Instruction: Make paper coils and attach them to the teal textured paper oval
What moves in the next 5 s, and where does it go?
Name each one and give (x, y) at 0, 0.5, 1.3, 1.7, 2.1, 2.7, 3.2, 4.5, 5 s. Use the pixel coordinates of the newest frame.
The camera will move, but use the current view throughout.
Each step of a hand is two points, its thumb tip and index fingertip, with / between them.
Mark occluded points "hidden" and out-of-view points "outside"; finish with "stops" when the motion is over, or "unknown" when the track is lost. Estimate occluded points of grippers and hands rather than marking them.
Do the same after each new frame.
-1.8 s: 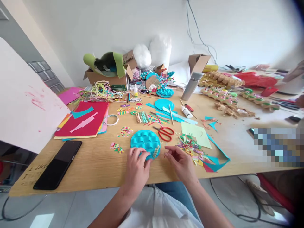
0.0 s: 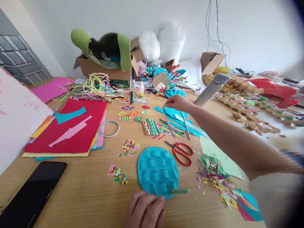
green and tan paper coil: hidden hidden hidden (160, 124) (177, 134) outside outside (151, 203) (167, 194)
right hand: (166, 106)/(166, 106) (158, 129)/(161, 130) (155, 129)/(157, 125) (156, 125)/(157, 124) (176, 136)/(182, 139) outside outside (150, 226)/(150, 216) (167, 222)/(164, 215)

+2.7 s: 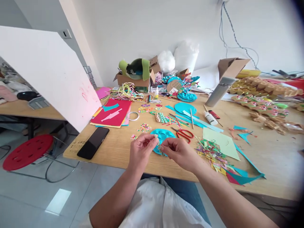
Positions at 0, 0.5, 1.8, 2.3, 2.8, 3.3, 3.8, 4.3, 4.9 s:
green and tan paper coil: (159, 145) (157, 150) (155, 142) (164, 141) (166, 145) (163, 144) (165, 145) (167, 148) (165, 149)
left hand: (159, 139)/(158, 138) (157, 142)/(156, 144) (157, 147)/(156, 148) (156, 149)/(155, 146) (155, 152)/(156, 151) (160, 149)/(160, 147) (163, 150)/(163, 149) (151, 151)/(158, 152) (152, 154)/(158, 157)
right hand: (158, 148)/(164, 154) (157, 156)/(158, 157) (153, 151)/(154, 152) (163, 152)/(162, 153) (161, 152)/(163, 155) (159, 151)/(159, 153) (160, 153)/(159, 156) stops

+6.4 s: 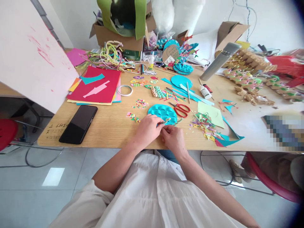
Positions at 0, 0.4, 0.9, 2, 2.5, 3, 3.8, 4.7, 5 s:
green and tan paper coil: (165, 121) (163, 119) (161, 119) (158, 123) (161, 123) (159, 123) (157, 121) hidden hidden
left hand: (163, 124)/(164, 123) (161, 123)/(162, 122) (160, 125)/(160, 125) (156, 126)/(159, 123) (156, 126)/(160, 123) (155, 126)/(160, 125) (156, 126)/(157, 120) (162, 120)/(162, 120) (161, 120)/(162, 121)
right hand: (161, 127)/(159, 133) (162, 129)/(158, 130) (161, 130)/(158, 129) (160, 134)/(158, 133) (163, 136)/(158, 134) unknown

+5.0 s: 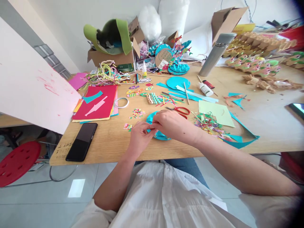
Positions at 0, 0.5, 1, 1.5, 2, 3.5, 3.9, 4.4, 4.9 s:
green and tan paper coil: hidden hidden (155, 130) (157, 133) (157, 133) (164, 136) (164, 136) (162, 132) (160, 131)
left hand: (156, 129)/(157, 130) (156, 129)/(157, 130) (156, 136)/(155, 130) (157, 138)/(156, 140) (157, 137)/(156, 140) (158, 138)/(161, 142) (158, 138)/(161, 142) (158, 136)/(159, 139) (156, 136)/(157, 137)
right hand: (152, 123)/(158, 127) (153, 123)/(158, 127) (180, 110)/(179, 118) (179, 134)/(176, 135) (170, 141)/(163, 141) (172, 147)/(169, 150) (171, 147)/(167, 150) (166, 147)/(159, 139) (169, 148)/(164, 144)

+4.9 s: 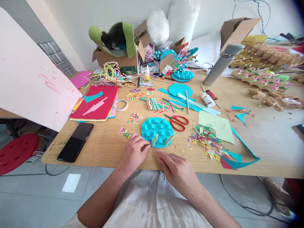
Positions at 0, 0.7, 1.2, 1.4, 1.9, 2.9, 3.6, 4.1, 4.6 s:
left hand: (150, 144)/(151, 146) (159, 142)/(156, 137) (159, 140)/(158, 140) (157, 139)/(157, 140) (155, 139)/(157, 141) (156, 140)/(154, 139) (138, 136)/(147, 134) (120, 120)/(128, 117) (115, 106)/(117, 103)
right hand: (161, 158)/(157, 153) (165, 136)/(160, 133) (154, 135)/(155, 140) (153, 134)/(156, 139) (153, 133)/(156, 138) (182, 122)/(177, 124) (189, 135)/(186, 131) (183, 125)/(180, 126) (180, 123)/(180, 121)

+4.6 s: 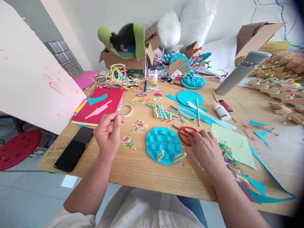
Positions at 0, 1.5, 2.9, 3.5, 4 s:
teal and cream paper coil: hidden hidden (154, 115) (148, 126) (145, 127)
left hand: (119, 117)/(122, 113) (120, 118)/(116, 109) (146, 116)/(146, 115) (152, 115)/(152, 117) (152, 118)/(150, 121)
right hand: (190, 136)/(189, 134) (268, 52)/(253, 65) (155, 119)/(158, 123) (153, 120)/(155, 125) (148, 115)/(155, 120)

